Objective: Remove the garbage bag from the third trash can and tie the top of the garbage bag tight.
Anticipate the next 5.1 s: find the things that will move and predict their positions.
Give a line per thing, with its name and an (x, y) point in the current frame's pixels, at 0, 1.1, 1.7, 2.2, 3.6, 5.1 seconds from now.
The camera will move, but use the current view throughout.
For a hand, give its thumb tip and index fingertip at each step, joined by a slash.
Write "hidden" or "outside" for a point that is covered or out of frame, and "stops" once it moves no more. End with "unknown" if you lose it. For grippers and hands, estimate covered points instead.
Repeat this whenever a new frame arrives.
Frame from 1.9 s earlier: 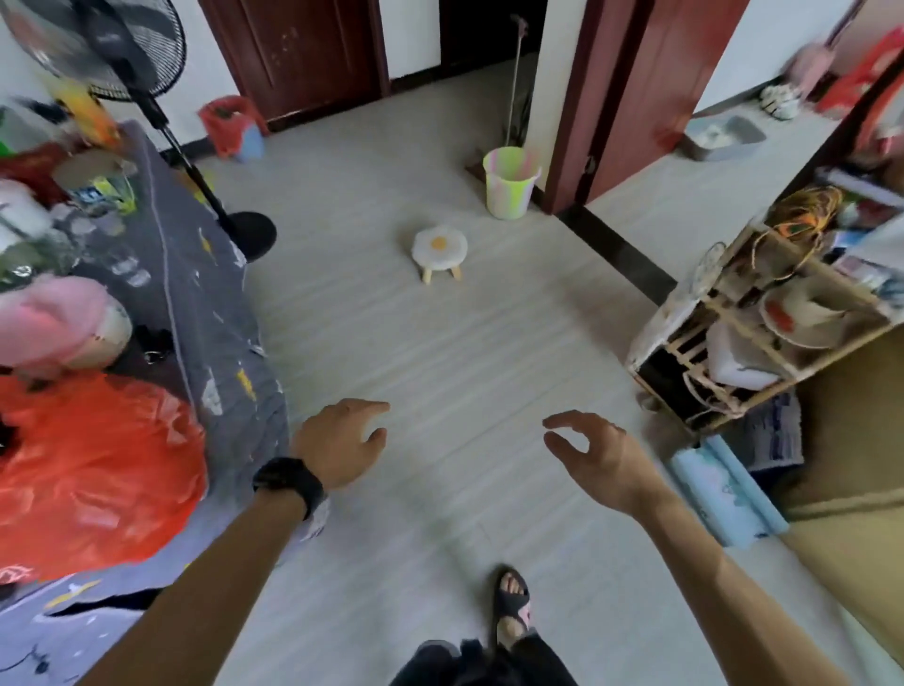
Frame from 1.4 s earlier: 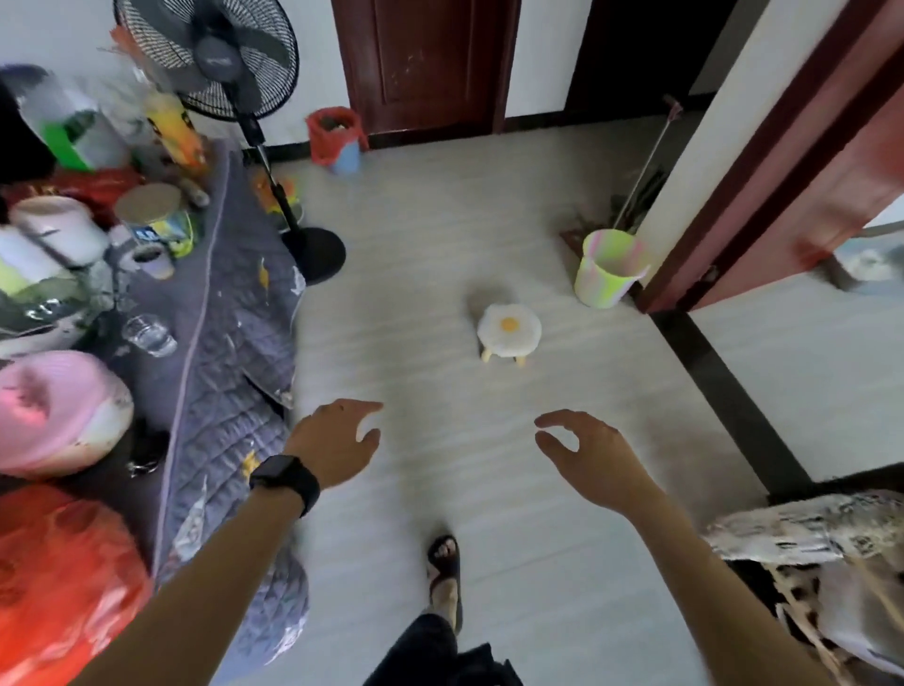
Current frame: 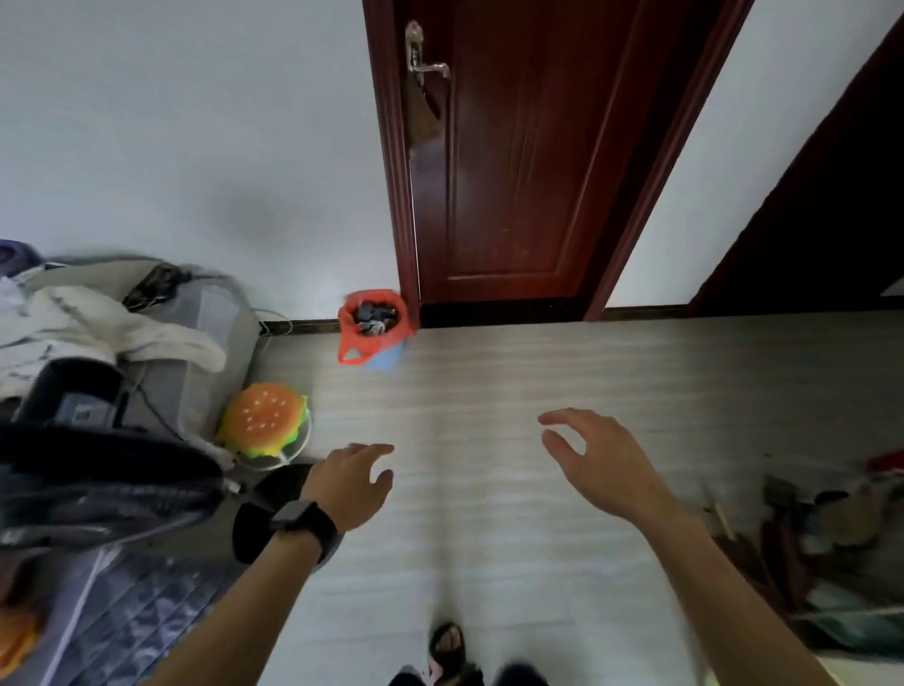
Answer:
left hand: (391, 467)/(395, 439) (311, 220)/(312, 218) (316, 211)/(323, 214) (361, 270)/(373, 270) (358, 299)/(362, 287) (349, 313)/(347, 317)
right hand: (546, 430)/(537, 417) (408, 201)/(408, 204) (371, 209)/(376, 213) (394, 277)/(399, 282) (372, 293)/(370, 292) (347, 324)/(364, 332)

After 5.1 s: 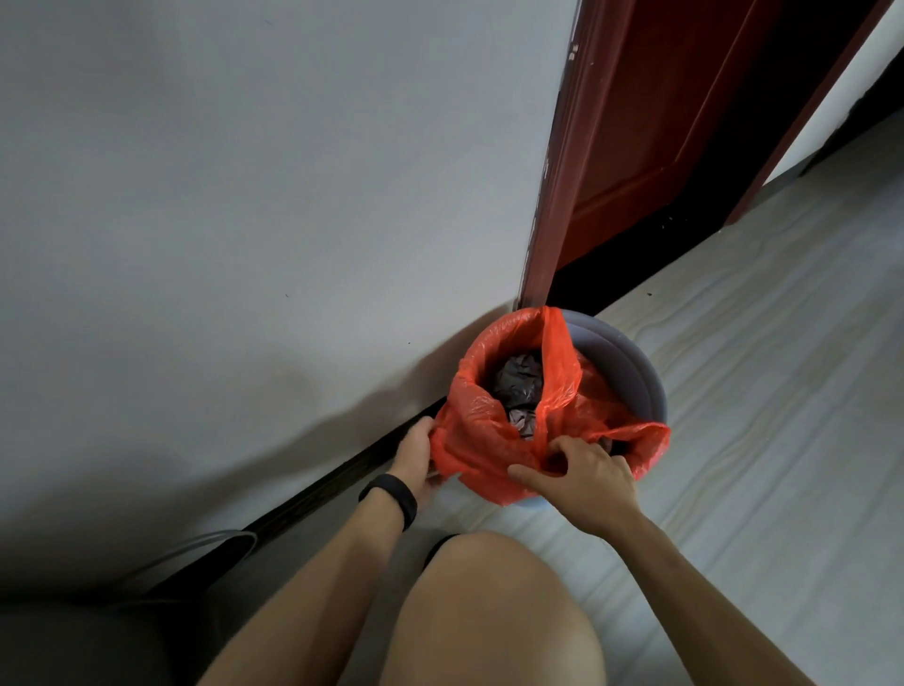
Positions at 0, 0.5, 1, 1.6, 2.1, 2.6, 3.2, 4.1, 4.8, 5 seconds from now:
red plastic garbage bag: (530, 410) (523, 409) (552, 363) (566, 385) (569, 381) (624, 306) outside (808, 525) (762, 525) (750, 536)
left hand: (443, 422)/(450, 438) (468, 389)/(468, 365) (474, 194)/(457, 243) (647, 181)/(621, 220) (492, 359)/(483, 347) (511, 336)/(495, 315) outside outside (897, 408)/(848, 379) (845, 472)/(800, 424)
right hand: (511, 467)/(542, 457) (544, 398)/(566, 420) (698, 171)/(699, 182) (594, 250)/(621, 278) (664, 197)/(649, 223) outside/(872, 33) outside outside (883, 492)/(877, 535) (882, 492)/(858, 525)

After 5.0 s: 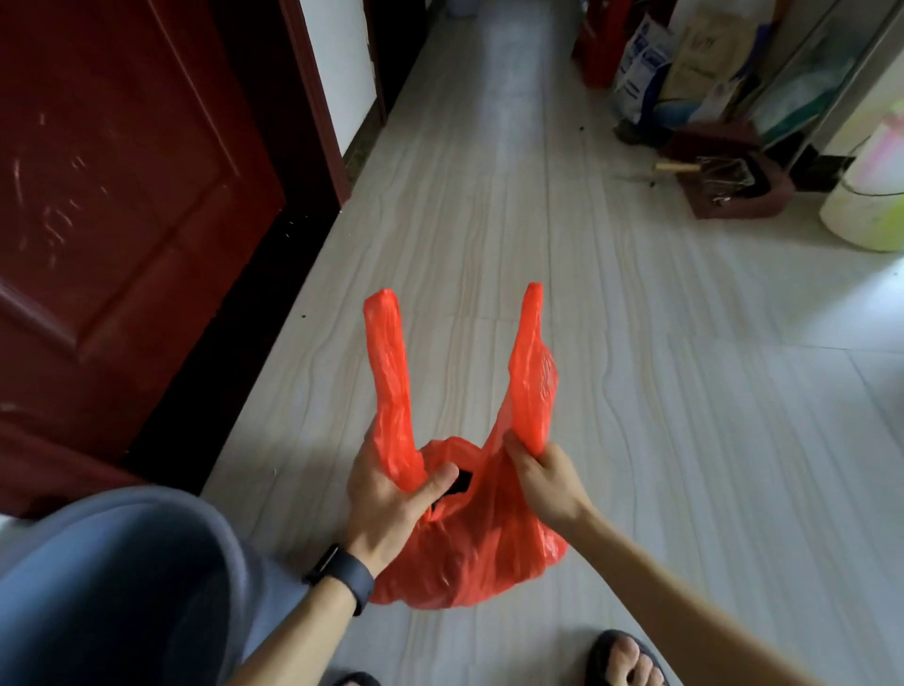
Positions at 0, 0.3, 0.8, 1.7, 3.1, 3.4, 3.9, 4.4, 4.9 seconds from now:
red plastic garbage bag: (466, 537) (474, 567) (476, 622) (482, 631) (485, 640) (486, 623) (483, 587) (482, 585) (489, 623)
left hand: (453, 464)/(414, 423) (444, 452)/(462, 453) (440, 474)/(464, 497) (489, 528)/(498, 520) (476, 473)/(475, 467) (457, 472)/(451, 462) (421, 492)/(417, 492) (423, 486)/(397, 462) (456, 535)/(456, 521)
right hand: (507, 433)/(514, 473) (505, 471)/(494, 482) (524, 493)/(516, 491) (512, 475)/(493, 502) (492, 506)/(482, 517) (510, 481)/(484, 494) (579, 502)/(592, 510) (611, 511)/(613, 513) (614, 535)/(597, 546)

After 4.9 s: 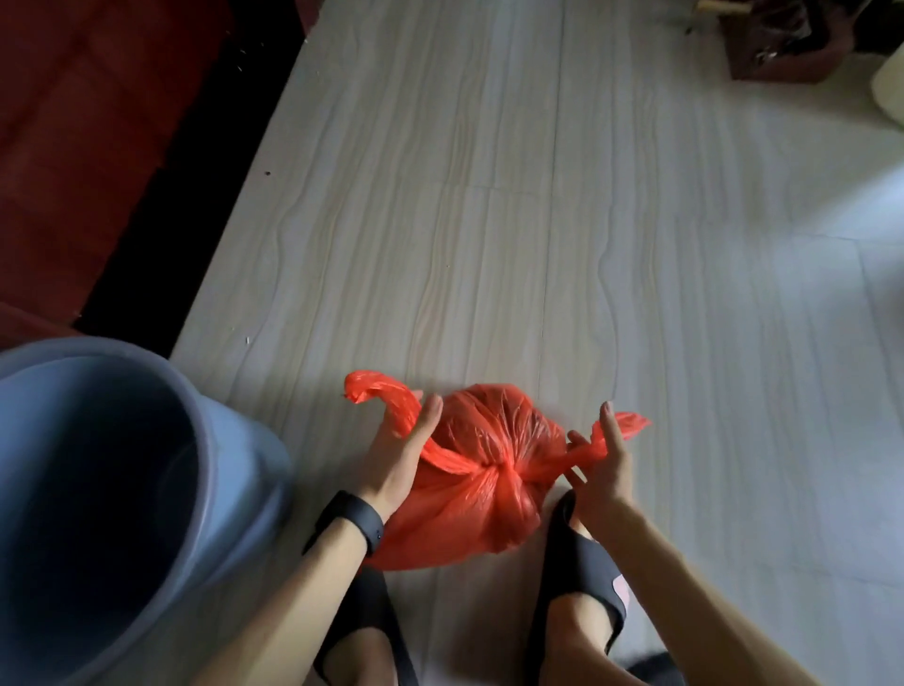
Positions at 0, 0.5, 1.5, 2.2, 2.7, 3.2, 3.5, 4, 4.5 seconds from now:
red plastic garbage bag: (466, 481) (478, 486) (475, 531) (465, 514) (489, 491) (477, 442) (489, 437) (473, 440) (433, 396)
left hand: (438, 400)/(437, 391) (456, 458)/(446, 403) (511, 465)/(501, 452) (497, 427)/(495, 435) (505, 400)/(506, 401) (436, 393)/(426, 396) (468, 406)/(459, 356) (506, 445)/(493, 366) (431, 398)/(458, 327)
right hand: (596, 408)/(575, 419) (537, 457)/(530, 445) (518, 412)/(507, 449) (502, 443)/(512, 428) (517, 400)/(530, 400) (573, 386)/(569, 383) (546, 370)/(543, 369) (554, 300)/(594, 308) (531, 291)/(520, 296)

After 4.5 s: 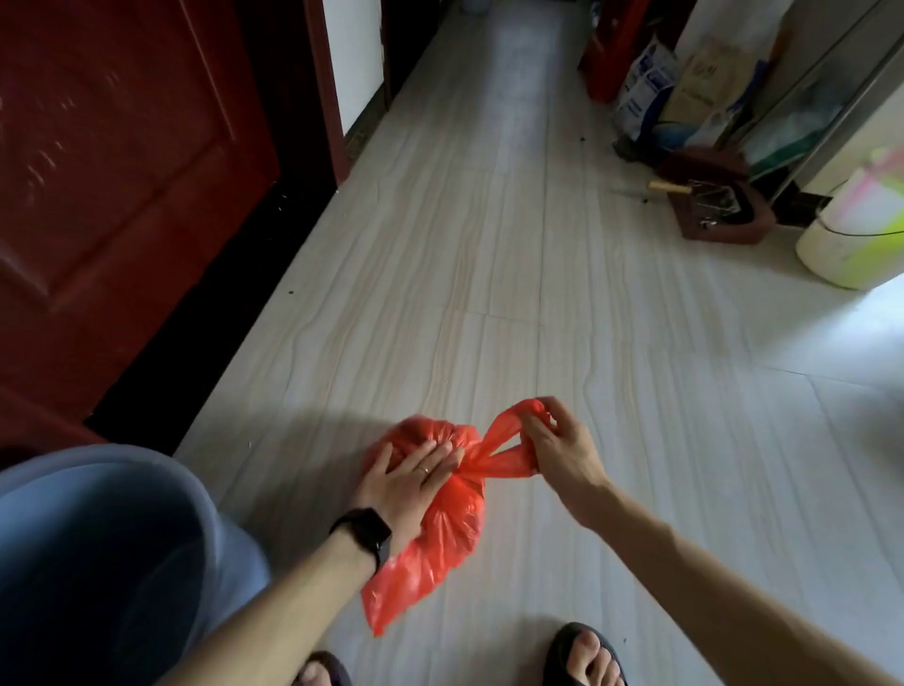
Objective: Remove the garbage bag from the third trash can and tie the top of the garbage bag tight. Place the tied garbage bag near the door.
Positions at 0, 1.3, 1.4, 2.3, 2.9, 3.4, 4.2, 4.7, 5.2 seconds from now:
red plastic garbage bag: (431, 512) (469, 439) (538, 349) hidden hidden hidden hidden hidden hidden
left hand: (427, 513)/(456, 443) (418, 439)/(409, 455) (423, 387)/(411, 405) unknown
right hand: (523, 416)/(513, 420) (488, 391)/(479, 384) (532, 313)/(508, 327) unknown

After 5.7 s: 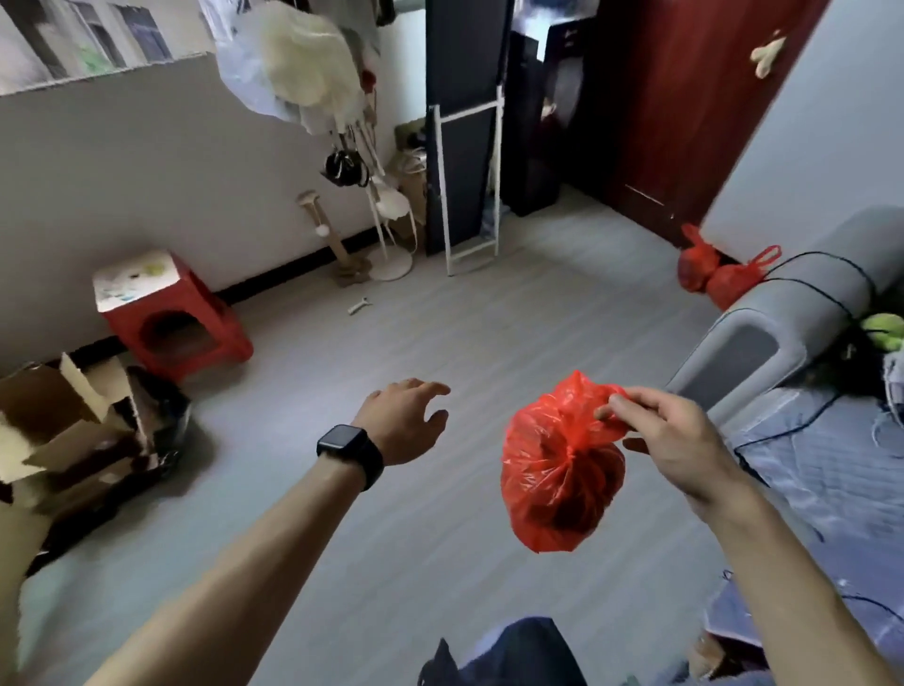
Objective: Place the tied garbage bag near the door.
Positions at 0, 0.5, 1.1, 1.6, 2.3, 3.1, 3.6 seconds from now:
red plastic garbage bag: (562, 467) (614, 292) (682, 183) (735, 157) (754, 168) (723, 241) (718, 251)
left hand: (442, 411)/(446, 388) (526, 249)/(527, 243) (627, 165)/(628, 166) (697, 138)/(698, 142) (738, 131)/(741, 134) (758, 170)/(779, 150) (747, 177)/(771, 157)
right hand: (612, 397)/(597, 412) (644, 248)/(633, 257) (709, 161)/(701, 167) (750, 148)/(745, 155) (758, 171)/(765, 168) (727, 244)/(722, 249) (733, 251)/(731, 259)

